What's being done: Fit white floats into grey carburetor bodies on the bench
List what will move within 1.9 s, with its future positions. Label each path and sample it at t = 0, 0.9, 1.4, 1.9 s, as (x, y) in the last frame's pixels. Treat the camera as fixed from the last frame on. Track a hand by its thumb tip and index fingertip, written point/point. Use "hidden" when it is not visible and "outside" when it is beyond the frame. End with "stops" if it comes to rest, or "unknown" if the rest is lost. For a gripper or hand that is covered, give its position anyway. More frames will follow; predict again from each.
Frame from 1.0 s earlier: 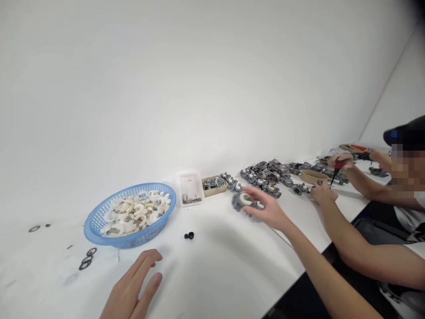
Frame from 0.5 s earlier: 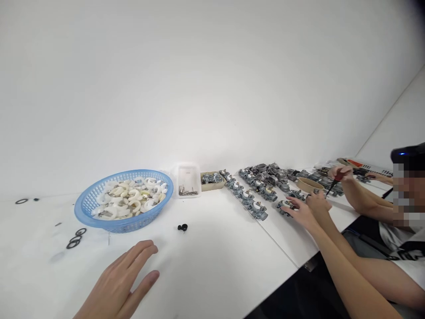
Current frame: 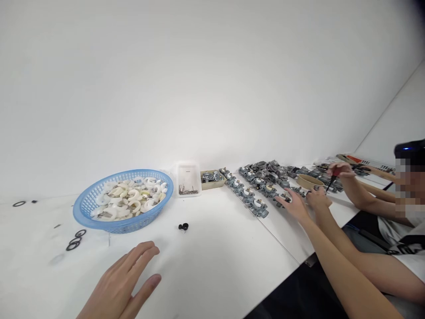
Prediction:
grey carburetor with white float: (284, 200) (307, 218) hidden hidden
left hand: (155, 276)/(158, 250) (160, 286)/(162, 256) (160, 283)/(161, 255) (162, 280)/(163, 255)
right hand: (277, 195)/(283, 189) (300, 220)/(299, 209) unknown

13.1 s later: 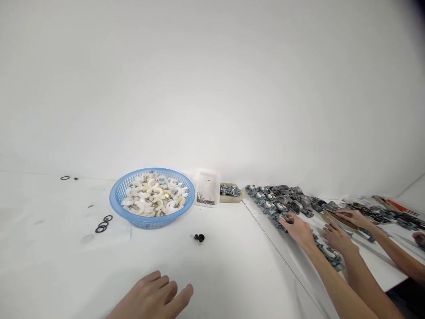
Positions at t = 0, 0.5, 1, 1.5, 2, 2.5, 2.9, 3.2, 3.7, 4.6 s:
grey carburetor body: hidden hidden hidden outside outside outside (85, 274) (177, 311) (198, 312) (193, 280)
right hand: (280, 218)/(283, 217) (279, 216)/(285, 212) (279, 214)/(285, 210) (220, 218)/(218, 211) unknown

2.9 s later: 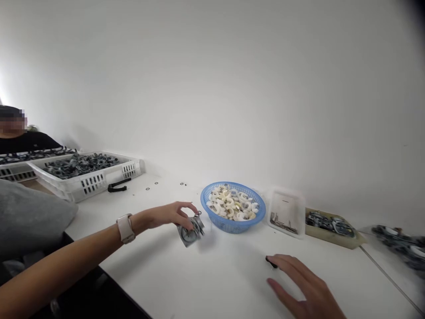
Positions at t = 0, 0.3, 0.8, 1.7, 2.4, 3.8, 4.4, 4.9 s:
grey carburetor body: (191, 230) (239, 290) (260, 314) (259, 293) (264, 297) (259, 289) stops
white plastic float: hidden hidden hidden hidden (261, 270) (253, 279) (254, 285) (255, 286)
left hand: (192, 228)/(197, 216) (241, 285)/(245, 262) (259, 300)/(265, 290) (236, 205)/(235, 200) (261, 269)/(255, 279) (263, 309)/(265, 275) (259, 299)/(263, 283) (256, 292)/(261, 283)
right hand: (273, 280)/(270, 261) outside/(251, 276) outside/(251, 283) (260, 317)/(250, 267) (291, 261)/(279, 250) (297, 250)/(289, 245) (274, 221)/(275, 217) (272, 221)/(274, 216)

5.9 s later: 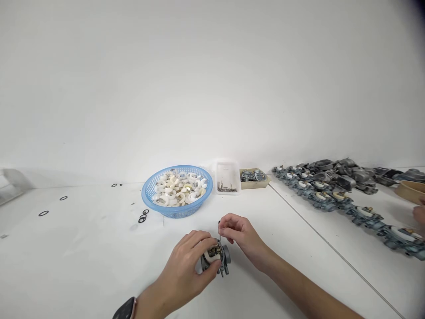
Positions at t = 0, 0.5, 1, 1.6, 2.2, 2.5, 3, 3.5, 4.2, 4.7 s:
left hand: (214, 258)/(220, 246) (215, 259)/(220, 247) (216, 258)/(221, 248) (215, 259)/(222, 249) (216, 258)/(222, 248) (216, 259)/(222, 248) (215, 258)/(222, 247) (215, 258)/(222, 245) (214, 259)/(222, 243) (196, 232)/(202, 232)
right hand: (219, 230)/(222, 230) (217, 235)/(220, 233) (217, 235)/(219, 233) (217, 236)/(220, 233) (217, 236)/(220, 235) (218, 235)/(217, 235) (227, 244)/(213, 234) (224, 254)/(210, 237) (223, 255)/(208, 239) (218, 281)/(205, 237)

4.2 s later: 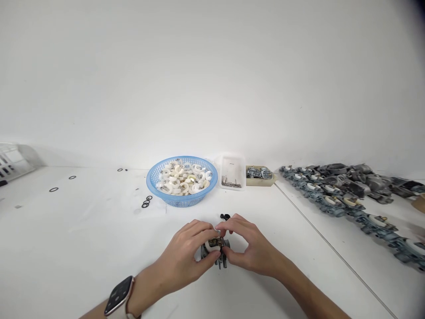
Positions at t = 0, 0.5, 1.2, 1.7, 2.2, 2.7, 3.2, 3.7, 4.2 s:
grey carburetor body: (214, 250) (218, 251) (373, 237) (362, 227) (356, 223) (364, 226) stops
white plastic float: (211, 245) (216, 246) (374, 230) (362, 220) (360, 218) (365, 219) stops
left hand: (216, 250)/(225, 236) (200, 222)/(205, 223) (216, 260)/(222, 250) (217, 261)/(223, 250) (217, 260)/(225, 250) (216, 253)/(223, 245) (210, 243)/(215, 232) (213, 248)/(218, 236) (213, 249)/(221, 242)
right hand: (225, 248)/(211, 231) (218, 272)/(207, 228) (361, 231)/(364, 222) (348, 220)/(355, 213) (347, 219)/(352, 212) (259, 224)/(252, 208) (227, 228)/(220, 221) (232, 222)/(224, 222) (233, 222)/(224, 221)

